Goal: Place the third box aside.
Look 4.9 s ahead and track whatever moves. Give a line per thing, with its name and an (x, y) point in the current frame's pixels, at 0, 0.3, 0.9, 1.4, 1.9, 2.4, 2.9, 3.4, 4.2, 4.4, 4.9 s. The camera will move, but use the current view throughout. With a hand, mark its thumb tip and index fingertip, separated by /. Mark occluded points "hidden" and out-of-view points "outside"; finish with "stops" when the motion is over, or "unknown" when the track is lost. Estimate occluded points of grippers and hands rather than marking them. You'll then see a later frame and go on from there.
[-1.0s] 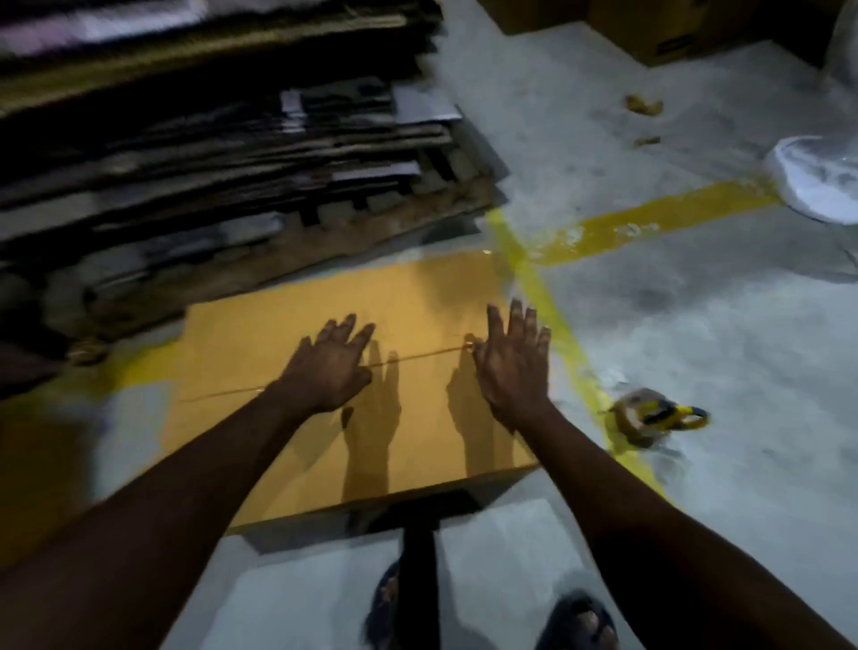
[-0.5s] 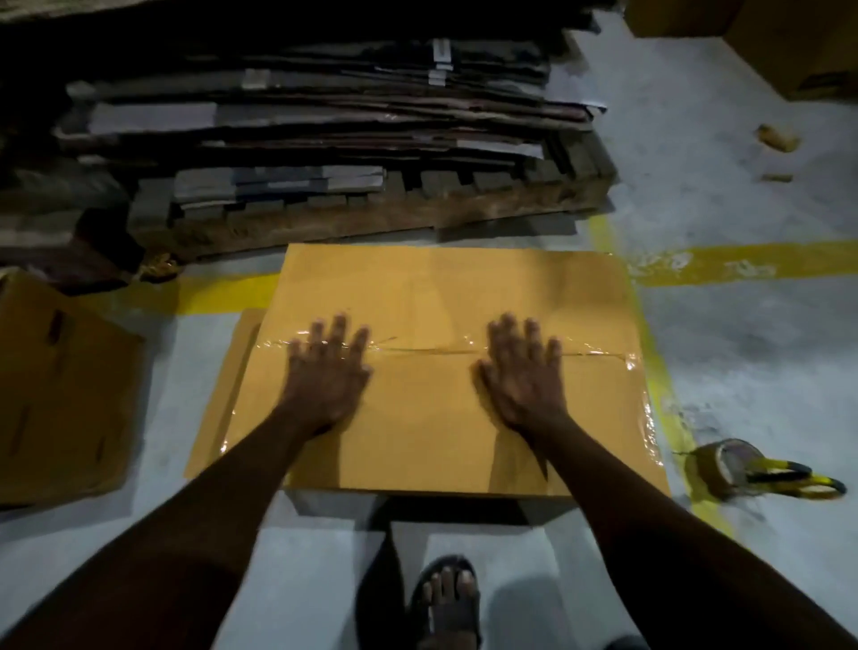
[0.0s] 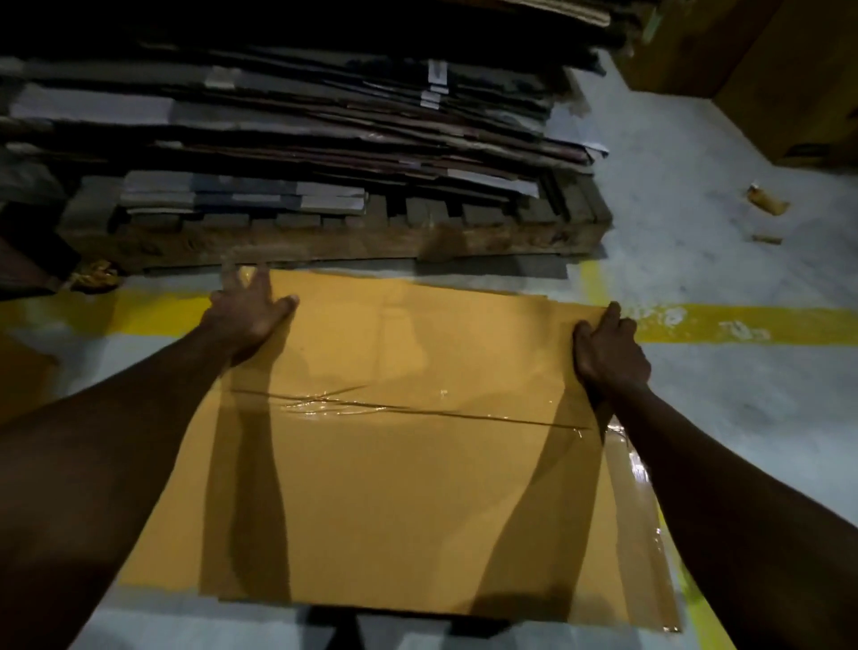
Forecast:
yellow-brown Crompton cardboard box: (409, 442) (408, 448) (401, 351) (414, 326) (440, 415) (448, 529) (410, 596) (355, 630) (388, 518) (407, 518) (421, 580)
left hand: (289, 298)/(247, 270) (251, 292)/(213, 300) (44, 397)/(39, 409) (175, 257)/(152, 275) (22, 439)/(103, 449) (3, 525)/(64, 499) outside outside (176, 554)/(227, 454) (232, 624)/(271, 506) outside/(290, 555)
right hand: (586, 320)/(623, 309) (615, 319)/(638, 339) (709, 415)/(722, 440) (686, 294)/(699, 333) outside/(821, 433) outside outside (571, 523)/(593, 432) (413, 249)/(445, 206) (441, 261)/(467, 208) (469, 364)/(471, 337)

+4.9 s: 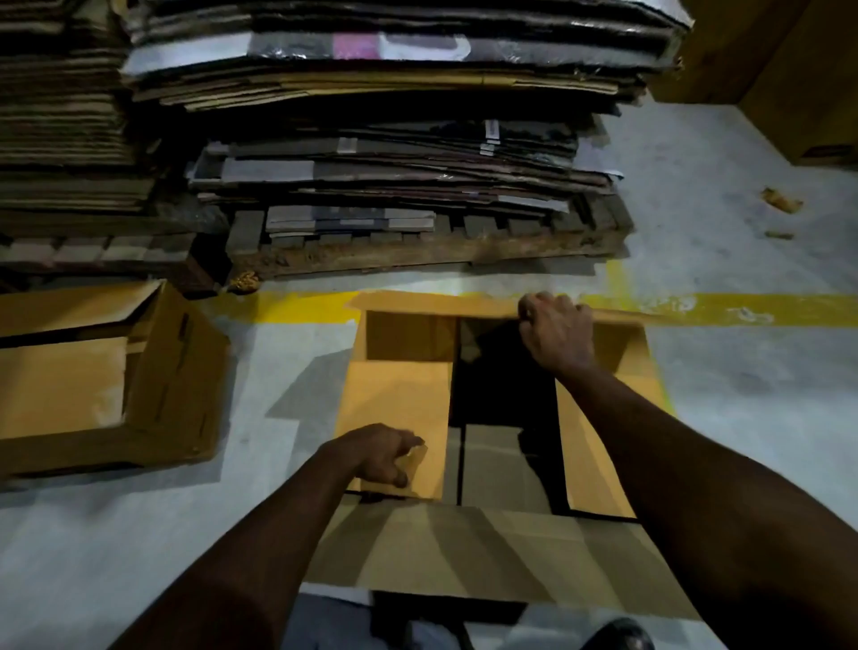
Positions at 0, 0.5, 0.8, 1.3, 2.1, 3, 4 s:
yellow-brown Crompton cardboard box: (499, 442) (499, 442) (508, 465) (513, 438) (495, 402) (160, 314) outside
left hand: (404, 485)/(421, 436) (427, 510)/(435, 424) (409, 640)/(448, 521) (426, 429)/(426, 386) (401, 376)/(376, 344) outside unknown
right hand: (522, 326)/(523, 311) (509, 409)/(516, 385) (518, 497)/(528, 444) (553, 446)/(555, 404) (609, 388)/(634, 374) (382, 198)/(426, 169) outside

